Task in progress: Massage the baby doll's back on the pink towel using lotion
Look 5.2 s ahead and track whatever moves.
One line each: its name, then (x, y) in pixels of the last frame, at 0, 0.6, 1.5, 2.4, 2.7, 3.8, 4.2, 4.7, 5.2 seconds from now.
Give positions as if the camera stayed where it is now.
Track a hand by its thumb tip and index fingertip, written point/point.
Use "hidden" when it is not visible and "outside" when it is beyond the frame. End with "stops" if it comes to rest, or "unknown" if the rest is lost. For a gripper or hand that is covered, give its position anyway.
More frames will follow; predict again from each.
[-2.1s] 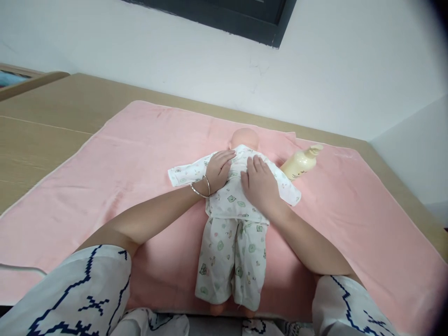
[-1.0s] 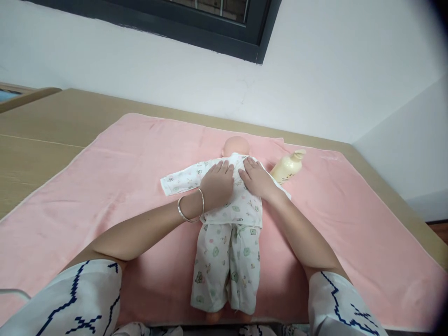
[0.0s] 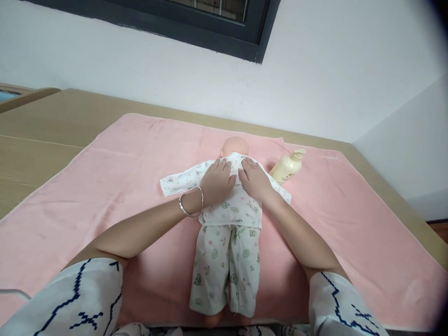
left hand: (234, 175)/(232, 164) (230, 169)/(230, 164) (232, 160)/(227, 170) (241, 173)/(246, 167) (235, 173)/(241, 162) (232, 166)/(233, 158) (232, 164)/(231, 160) (231, 167)/(227, 162) (231, 170)/(225, 160)

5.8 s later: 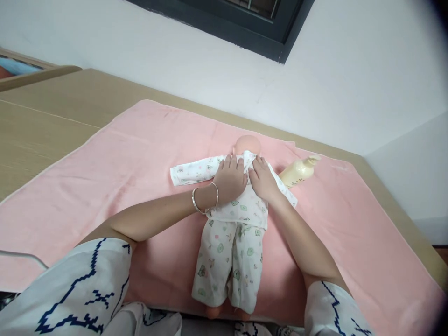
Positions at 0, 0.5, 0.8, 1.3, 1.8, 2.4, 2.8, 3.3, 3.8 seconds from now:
left hand: (244, 172)/(241, 158) (243, 175)/(242, 160) (240, 165)/(237, 164) (242, 167)/(244, 156) (240, 166)/(244, 160) (233, 168)/(239, 162) (239, 167)/(244, 161) (303, 154)/(305, 154) (295, 147)/(304, 156)
right hand: (250, 170)/(249, 160) (252, 170)/(248, 164) (248, 175)/(247, 165) (246, 170)/(245, 157) (246, 172)/(244, 159) (269, 164)/(263, 150) (345, 161)/(334, 133) (342, 156)/(336, 143) (312, 161)/(303, 153)

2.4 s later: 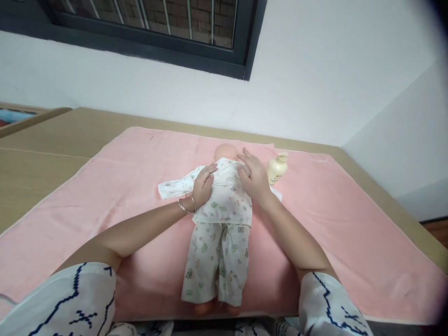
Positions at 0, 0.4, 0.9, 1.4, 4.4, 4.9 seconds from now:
left hand: (213, 175)/(219, 170) (218, 174)/(224, 168) (271, 154)/(274, 153) (261, 149)/(272, 154) unknown
right hand: (240, 166)/(234, 155) (286, 153)/(277, 133) (299, 150)/(295, 140) (281, 158)/(274, 153) (174, 253)/(189, 180) (254, 199)/(246, 142)

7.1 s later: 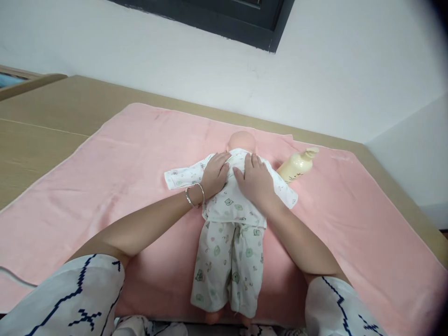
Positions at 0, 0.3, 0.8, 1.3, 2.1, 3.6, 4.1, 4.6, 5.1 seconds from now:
left hand: (226, 164)/(233, 156) (225, 166)/(232, 157) (224, 167)/(233, 157) (223, 167)/(231, 157) (224, 167)/(233, 156) (237, 169)/(237, 160) (239, 172)/(241, 163) (239, 174)/(240, 163) (240, 177)/(238, 165)
right hand: (234, 171)/(245, 156) (232, 172)/(232, 159) (232, 172)/(233, 158) (234, 167)/(240, 153) (236, 167)/(240, 153) (244, 165)/(246, 161) (246, 165)/(245, 165) (244, 166)/(247, 164) (244, 166)/(248, 162)

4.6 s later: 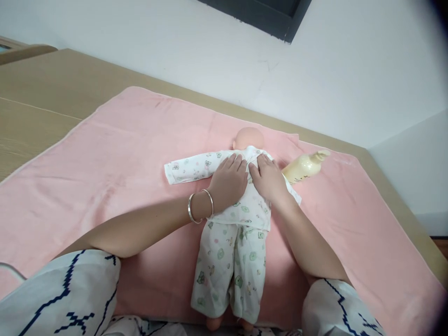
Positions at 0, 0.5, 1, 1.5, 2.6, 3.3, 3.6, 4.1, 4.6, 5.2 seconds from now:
left hand: (246, 172)/(247, 161) (246, 175)/(244, 163) (245, 172)/(244, 162) (243, 167)/(241, 156) (243, 170)/(240, 156) (241, 167)/(243, 154) (243, 171)/(247, 157) (242, 166)/(243, 153) (244, 165)/(242, 152) (243, 165)/(243, 156)
right hand: (251, 165)/(253, 162) (251, 164)/(254, 160) (250, 165)/(252, 169) (248, 172)/(253, 173) (249, 165)/(254, 160) (249, 167)/(255, 154) (250, 169)/(248, 154) (248, 175)/(247, 163) (249, 172)/(252, 160) (245, 175)/(248, 161)

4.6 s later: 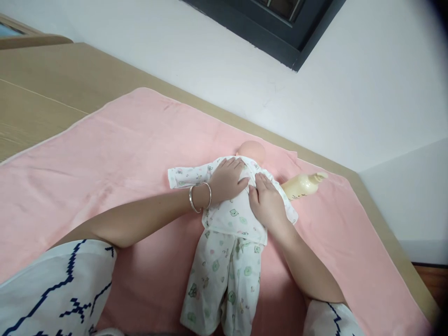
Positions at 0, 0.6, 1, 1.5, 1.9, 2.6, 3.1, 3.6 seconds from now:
right hand: (252, 185)/(254, 174) (247, 188)/(250, 174) (252, 185)/(253, 173) (253, 183)/(255, 171) (253, 178)/(255, 166) (257, 177)/(262, 163) (254, 184)/(254, 166) (253, 187)/(253, 168)

